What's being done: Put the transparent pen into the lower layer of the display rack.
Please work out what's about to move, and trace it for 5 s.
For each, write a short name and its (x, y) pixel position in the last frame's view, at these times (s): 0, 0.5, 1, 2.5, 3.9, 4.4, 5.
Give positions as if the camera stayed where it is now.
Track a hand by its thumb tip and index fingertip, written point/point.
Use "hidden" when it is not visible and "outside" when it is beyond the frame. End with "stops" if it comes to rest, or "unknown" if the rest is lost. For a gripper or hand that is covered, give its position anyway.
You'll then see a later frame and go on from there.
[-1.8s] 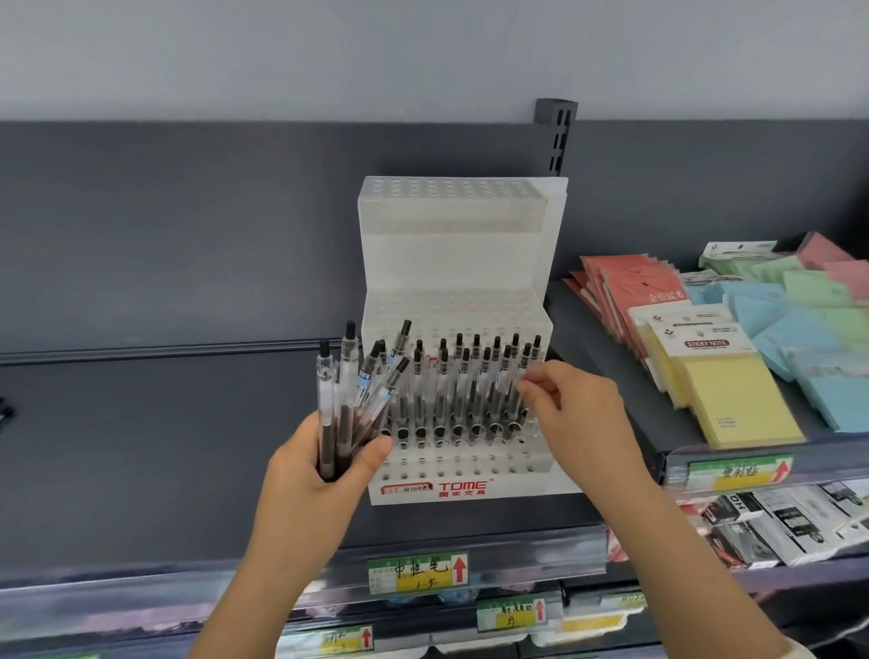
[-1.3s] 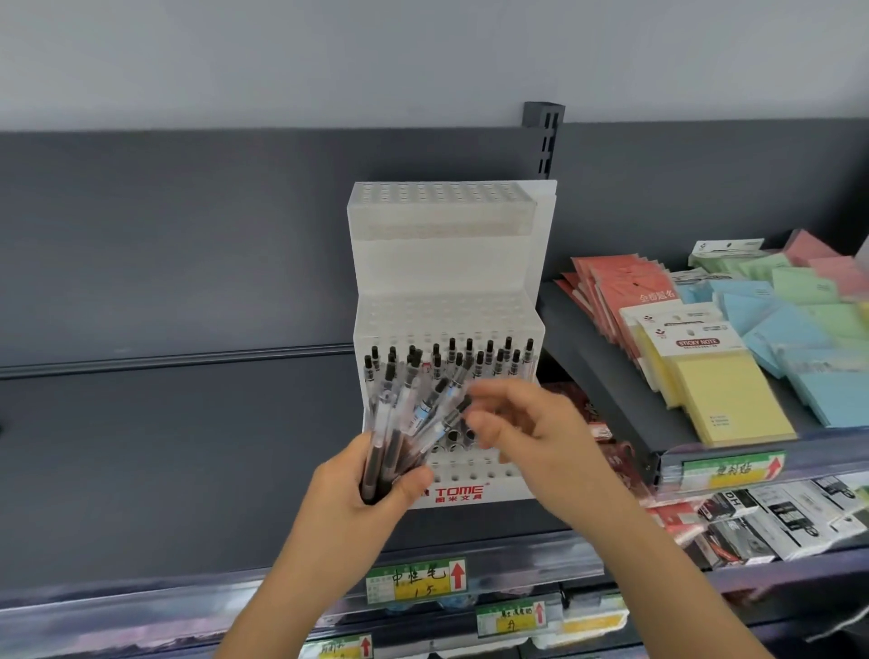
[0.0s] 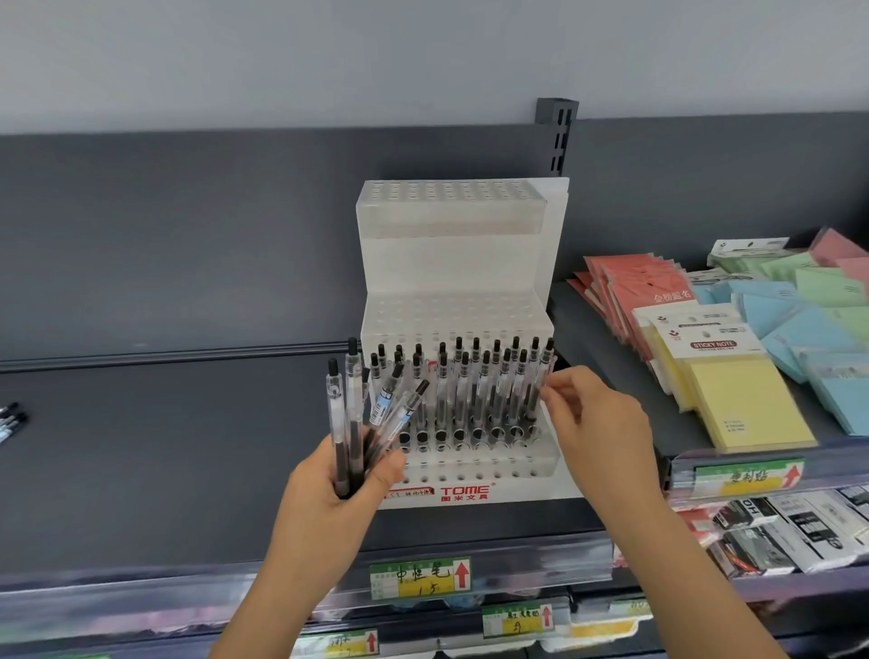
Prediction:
bunch of transparent pens: (358, 427) (364, 433) (384, 462) (225, 456) (260, 451) (277, 460) (329, 466)
transparent pen: (396, 424) (401, 428) (419, 459) (372, 411) stops
transparent pen: hidden hidden hidden (259, 435) (401, 382) (393, 413) (387, 406)
left hand: (401, 455)/(396, 443) (403, 459)/(398, 456) (416, 482)/(417, 461) (264, 468)/(269, 469) (300, 465)/(302, 474) (301, 469)/(307, 484) (354, 483)/(358, 482)
right hand: (546, 384)/(544, 382) (546, 390)/(551, 378) (421, 453)/(413, 434) (376, 399)/(372, 388) (406, 364)/(408, 367) (389, 399)/(404, 399) (384, 438)/(373, 449)

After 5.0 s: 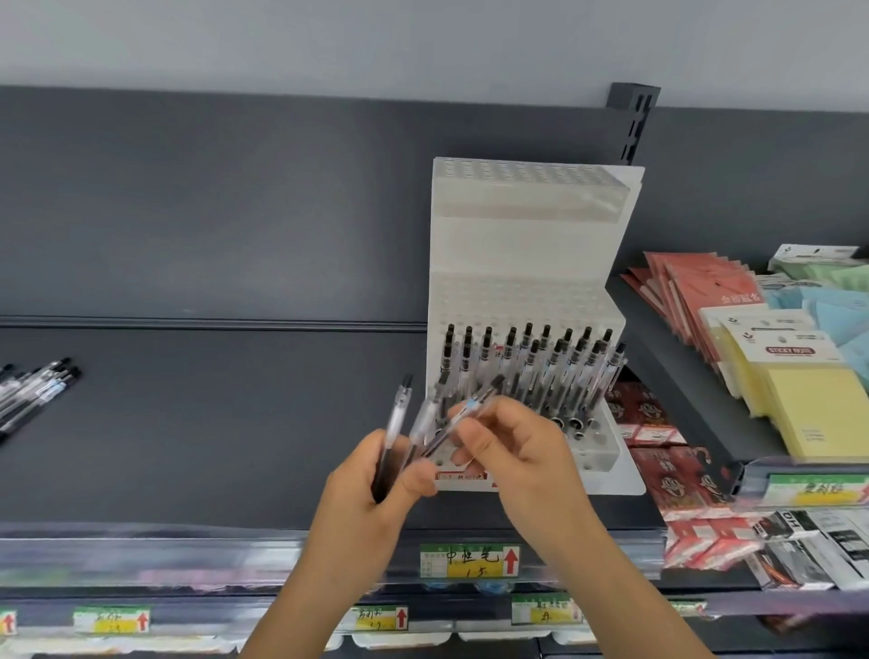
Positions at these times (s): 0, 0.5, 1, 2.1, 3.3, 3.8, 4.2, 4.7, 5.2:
bunch of transparent pens: (403, 442) (363, 419) (365, 416) (455, 464) hidden hidden hidden hidden hidden
transparent pen: (462, 417) (515, 376) (483, 391) (492, 387) hidden hidden hidden hidden hidden
transparent pen: hidden (380, 401) (382, 400) (492, 450) (595, 384) (553, 370) (531, 373) (506, 393) (508, 392)
transparent pen: hidden (351, 411) (351, 406) (463, 457) (451, 388) (454, 408) (449, 411) (446, 407) (454, 412)
left hand: (433, 461)/(428, 460) (368, 429)/(388, 442) (361, 427)/(391, 438) (479, 466)/(475, 488) (457, 388)/(462, 372) (455, 410)/(465, 399) (445, 410)/(450, 399) (439, 409)/(444, 401) (444, 412)/(455, 405)
right hand: (457, 419)/(448, 429) (521, 366)/(515, 374) (483, 373)/(476, 372) (492, 444)/(498, 452) (619, 374)/(607, 377) (565, 359)/(557, 347) (540, 361)/(532, 349) (509, 372)/(502, 380) (514, 371)/(511, 382)

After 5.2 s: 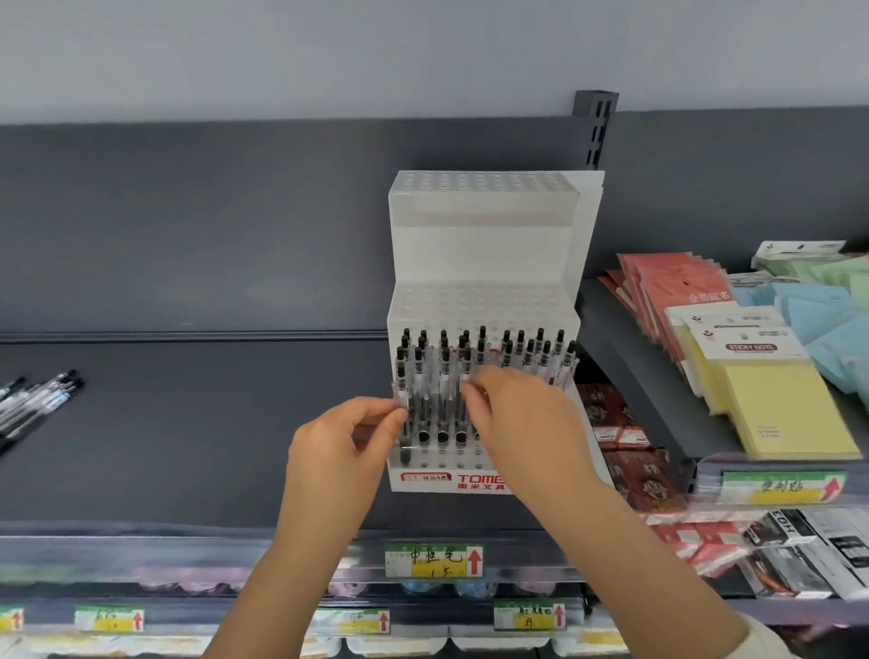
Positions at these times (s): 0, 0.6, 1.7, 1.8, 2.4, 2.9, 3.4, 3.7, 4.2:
bunch of transparent pens: (34, 405) (34, 405) (34, 405) (34, 405) (30, 427) (57, 430) (6, 418) (21, 422) outside
left hand: (400, 414)/(407, 407) (228, 458)/(231, 449) outside outside outside outside outside/(20, 392) (15, 436)/(37, 398) outside
right hand: (466, 373)/(469, 384) (320, 472)/(331, 467) outside/(16, 388) outside/(27, 383) outside/(71, 389) (16, 420)/(80, 407) (46, 417)/(94, 403) (50, 417)/(97, 404) (27, 405)/(76, 414)

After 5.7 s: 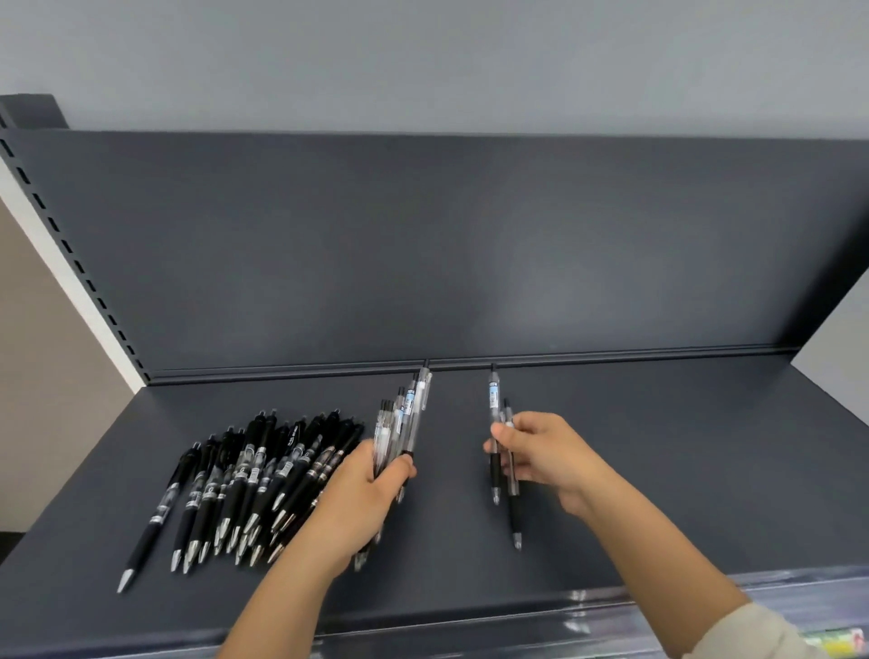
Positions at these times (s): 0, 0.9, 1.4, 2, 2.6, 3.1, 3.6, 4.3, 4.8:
bunch of transparent pens: (394, 448) outside outside outside outside outside outside outside outside
transparent pen: (494, 432) outside outside outside outside outside stops
transparent pen: (512, 476) outside outside outside outside outside outside outside outside
left hand: (407, 451)/(407, 468) outside outside outside outside outside outside outside outside
right hand: (491, 426)/(491, 439) outside outside outside outside outside outside outside outside

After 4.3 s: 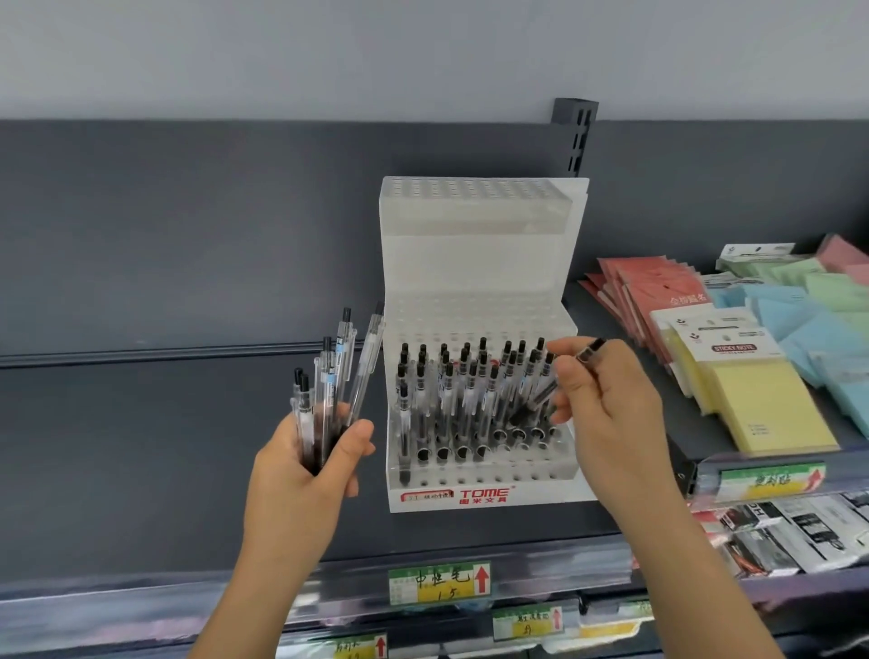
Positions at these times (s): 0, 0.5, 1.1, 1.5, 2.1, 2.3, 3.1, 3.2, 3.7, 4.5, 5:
bunch of transparent pens: (330, 399) (328, 402) (331, 405) (398, 444) (344, 431) (340, 431) (393, 448) (412, 454) (360, 440) (383, 446) (424, 470)
transparent pen: (554, 386) (513, 393) (504, 408) hidden hidden hidden hidden hidden hidden hidden hidden
transparent pen: (367, 364) (363, 369) (379, 361) (458, 422) (568, 378) (534, 398) hidden hidden hidden hidden hidden
transparent pen: hidden hidden hidden hidden (379, 387) (375, 390) (433, 418) (456, 432) (603, 386) (547, 406) hidden
transparent pen: hidden hidden hidden hidden hidden hidden hidden hidden hidden (408, 425) (465, 444)
left hand: (359, 415)/(353, 416) (357, 420)/(351, 417) (359, 426)/(356, 419) (424, 475)/(418, 455) (373, 432)/(376, 447) (369, 436)/(370, 443) (419, 456)/(418, 465) (436, 473)/(434, 467) (395, 449)/(395, 452) (395, 450)/(400, 497) (449, 474)/(440, 516)
right hand: (562, 353)/(549, 348) (510, 380)/(518, 379) (508, 389)/(524, 393) (452, 422)/(453, 429) (577, 365)/(569, 363) (534, 387)/(529, 380) (509, 405)/(513, 404) (470, 432)/(469, 411) (615, 374)/(612, 376) (543, 392)/(551, 397) (458, 454)/(440, 423)

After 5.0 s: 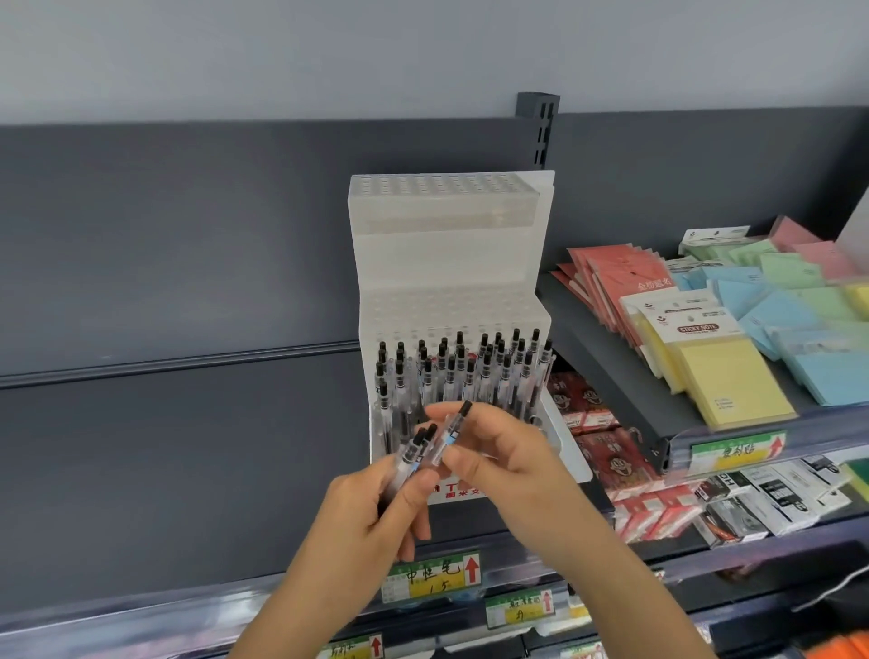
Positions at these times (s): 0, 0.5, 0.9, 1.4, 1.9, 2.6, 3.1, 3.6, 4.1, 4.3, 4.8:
bunch of transparent pens: (407, 466) (357, 446) (355, 442) (377, 450) (407, 480) hidden hidden hidden hidden hidden hidden
transparent pen: (447, 438) (578, 369) (553, 383) (541, 398) (545, 399) hidden hidden hidden hidden hidden hidden
transparent pen: hidden hidden hidden (387, 438) (431, 456) (430, 401) (403, 425) stops
transparent pen: hidden hidden hidden (365, 460) (401, 484) (296, 456) (305, 447) (393, 477) (462, 378) (442, 383) (441, 384)
left hand: (433, 468)/(426, 510) (383, 444)/(377, 493) (371, 433)/(344, 493) (403, 438)/(420, 446) (436, 481)/(440, 491) (296, 453)/(318, 456) (313, 465)/(315, 464) (413, 487)/(409, 473) (377, 468)/(378, 458) (377, 473)/(377, 466) (375, 471)/(374, 469)
right hand: (441, 448)/(421, 419) (585, 352)/(599, 353) (549, 361)/(558, 364) (544, 381)/(552, 371) (427, 461)/(419, 443) (434, 379)/(437, 361) (395, 396)/(408, 397) (390, 467)/(396, 475) (464, 367)/(467, 358) (445, 367)/(447, 364) (443, 364)/(443, 356)

